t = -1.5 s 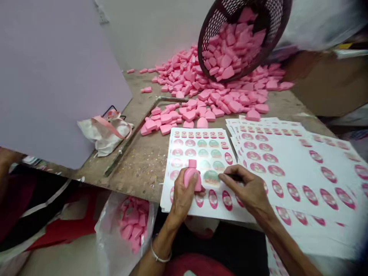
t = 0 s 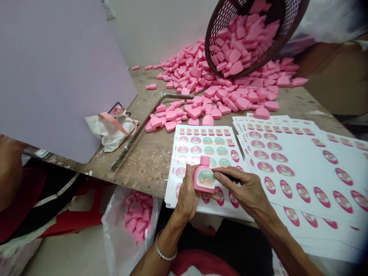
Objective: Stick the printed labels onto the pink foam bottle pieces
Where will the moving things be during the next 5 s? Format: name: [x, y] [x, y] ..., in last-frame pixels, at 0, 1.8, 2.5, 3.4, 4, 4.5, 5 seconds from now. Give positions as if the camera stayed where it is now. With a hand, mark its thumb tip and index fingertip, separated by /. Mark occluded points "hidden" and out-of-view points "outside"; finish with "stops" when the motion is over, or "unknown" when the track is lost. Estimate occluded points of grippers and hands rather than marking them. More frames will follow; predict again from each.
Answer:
pink foam bottle: [208, 120] [207, 114] [227, 160] [226, 165] [226, 168] [226, 171] [227, 171]
small black hand tool: [231, 178] [213, 112] [237, 158] [238, 162] [268, 160] [249, 175] [250, 175]
green printed label: [224, 163] [224, 163] hidden hidden [240, 158] [222, 173] [222, 174]
right hand: [215, 175]/[212, 171] [205, 113]/[212, 120] [237, 157]/[235, 157] [238, 161]/[237, 162] [251, 157]/[253, 160] [233, 171]/[230, 167] [233, 171]/[230, 167]

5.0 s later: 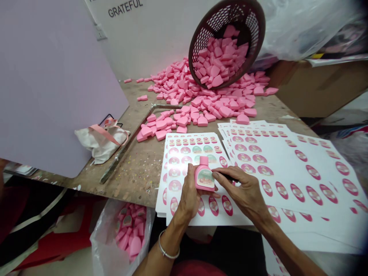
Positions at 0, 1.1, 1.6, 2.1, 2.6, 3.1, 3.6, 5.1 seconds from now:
pink foam bottle: [202, 121] [201, 120] [196, 133] [193, 172] [194, 172] [191, 173] [192, 173] hidden
small black hand tool: [229, 177] hidden [205, 132] [214, 165] [213, 168] [226, 169] [216, 173] hidden
green printed label: [200, 168] [200, 168] [200, 168] [202, 168] [204, 169] [206, 169] [195, 175] hidden
right hand: [215, 174]/[212, 171] [198, 122]/[207, 121] [202, 141]/[202, 135] [212, 165]/[212, 165] [208, 169]/[212, 169] [212, 165]/[214, 168] [203, 170]/[200, 168] [179, 120]/[184, 126]

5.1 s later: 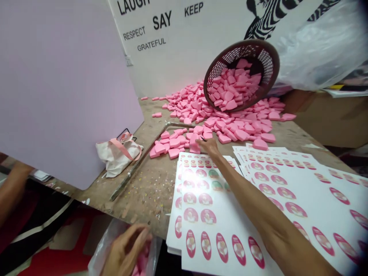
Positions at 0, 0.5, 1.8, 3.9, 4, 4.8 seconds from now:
pink foam bottle: [195, 140] [205, 195] [206, 202] hidden hidden hidden
pink foam bottle: [195, 149] [195, 149] [195, 149] [193, 147] [193, 147] [229, 200]
small black hand tool: hidden [232, 183] [246, 202] hidden hidden [244, 195]
green printed label: [217, 186] [217, 186] [221, 198] hidden hidden hidden
right hand: [195, 141]/[200, 147] [228, 182]/[228, 184] [230, 194]/[229, 191] [190, 146]/[197, 148] [190, 145]/[197, 147] [241, 194]/[241, 195]

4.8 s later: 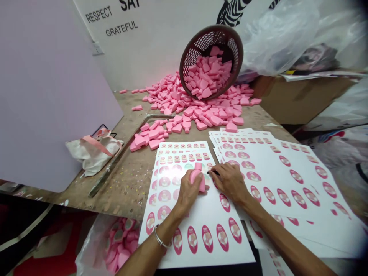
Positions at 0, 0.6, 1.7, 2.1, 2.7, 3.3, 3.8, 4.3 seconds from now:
pink foam bottle: [198, 178] [197, 177] [189, 178] [190, 179] [188, 180] [140, 225] hidden hidden
pink foam bottle: [186, 126] [186, 126] [186, 126] [186, 126] [186, 126] [186, 126] [185, 144] [184, 176]
small black hand tool: [213, 172] [213, 171] [219, 173] [212, 178] [213, 178] [200, 142] [203, 151] [206, 160]
green printed label: hidden hidden [202, 176] [193, 181] [191, 182] [141, 229] hidden hidden
left hand: [203, 172]/[202, 174] [203, 172]/[201, 174] [179, 167]/[197, 173] [178, 169]/[197, 170] [199, 182]/[195, 175] [150, 214]/[151, 204] [138, 199]/[138, 188] [191, 170]/[189, 173]
right hand: [211, 172]/[212, 173] [209, 173]/[210, 174] [209, 171]/[207, 168] [201, 176]/[198, 171] [200, 176]/[205, 171] [191, 145]/[196, 143] unknown

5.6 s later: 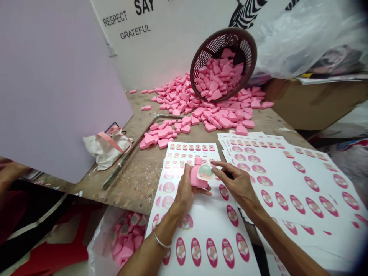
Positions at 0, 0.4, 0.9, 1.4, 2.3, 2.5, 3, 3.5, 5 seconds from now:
pink foam bottle: [163, 143] [163, 143] [163, 143] [163, 143] [161, 143] [154, 146] [172, 176] [187, 175] [184, 175]
small black hand tool: [227, 172] [223, 178] [222, 178] [221, 171] [166, 145] [159, 141] [201, 159] [205, 171] [216, 167]
green printed label: [205, 172] [200, 177] [200, 177] [197, 178] hidden hidden hidden hidden hidden
left hand: [188, 163]/[206, 170] [187, 164]/[205, 168] [186, 163]/[206, 170] [200, 171]/[201, 171] [122, 234]/[125, 221] [134, 183]/[140, 188] [177, 169]/[180, 173] [190, 167]/[191, 171] [185, 166]/[188, 170]
right hand: [214, 168]/[212, 164] [208, 173]/[206, 171] [207, 174]/[206, 171] [205, 175]/[212, 163] [160, 144]/[162, 140] [161, 146]/[162, 143] [195, 160]/[194, 158] [203, 170]/[204, 172] [207, 166]/[212, 168]

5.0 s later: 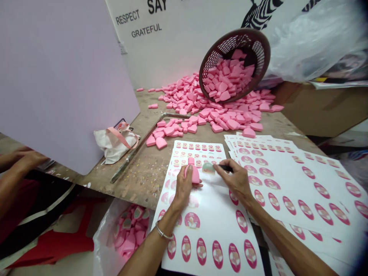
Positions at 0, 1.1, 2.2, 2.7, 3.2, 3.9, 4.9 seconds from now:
pink foam bottle: [161, 143] [161, 143] [161, 143] [161, 143] [162, 136] [202, 189] [210, 200]
small black hand tool: [225, 167] [218, 175] [237, 196] [262, 189] [287, 181] [243, 200] [243, 208]
printed label sheet: [208, 210] [208, 210] [209, 216] [248, 199] [293, 180] [300, 185] [300, 185]
green printed label: [209, 166] [198, 175] hidden hidden hidden hidden hidden
green printed label: hidden hidden hidden [218, 209] [218, 209] [218, 209] [225, 203]
left hand: [193, 164]/[195, 168] [185, 163]/[202, 167] [146, 225]/[143, 227] [148, 167]/[148, 172] [167, 140]/[161, 138] [211, 190]/[207, 189] [216, 195]/[215, 194]
right hand: [215, 165]/[220, 168] [205, 171]/[203, 168] [228, 197]/[238, 198] unknown

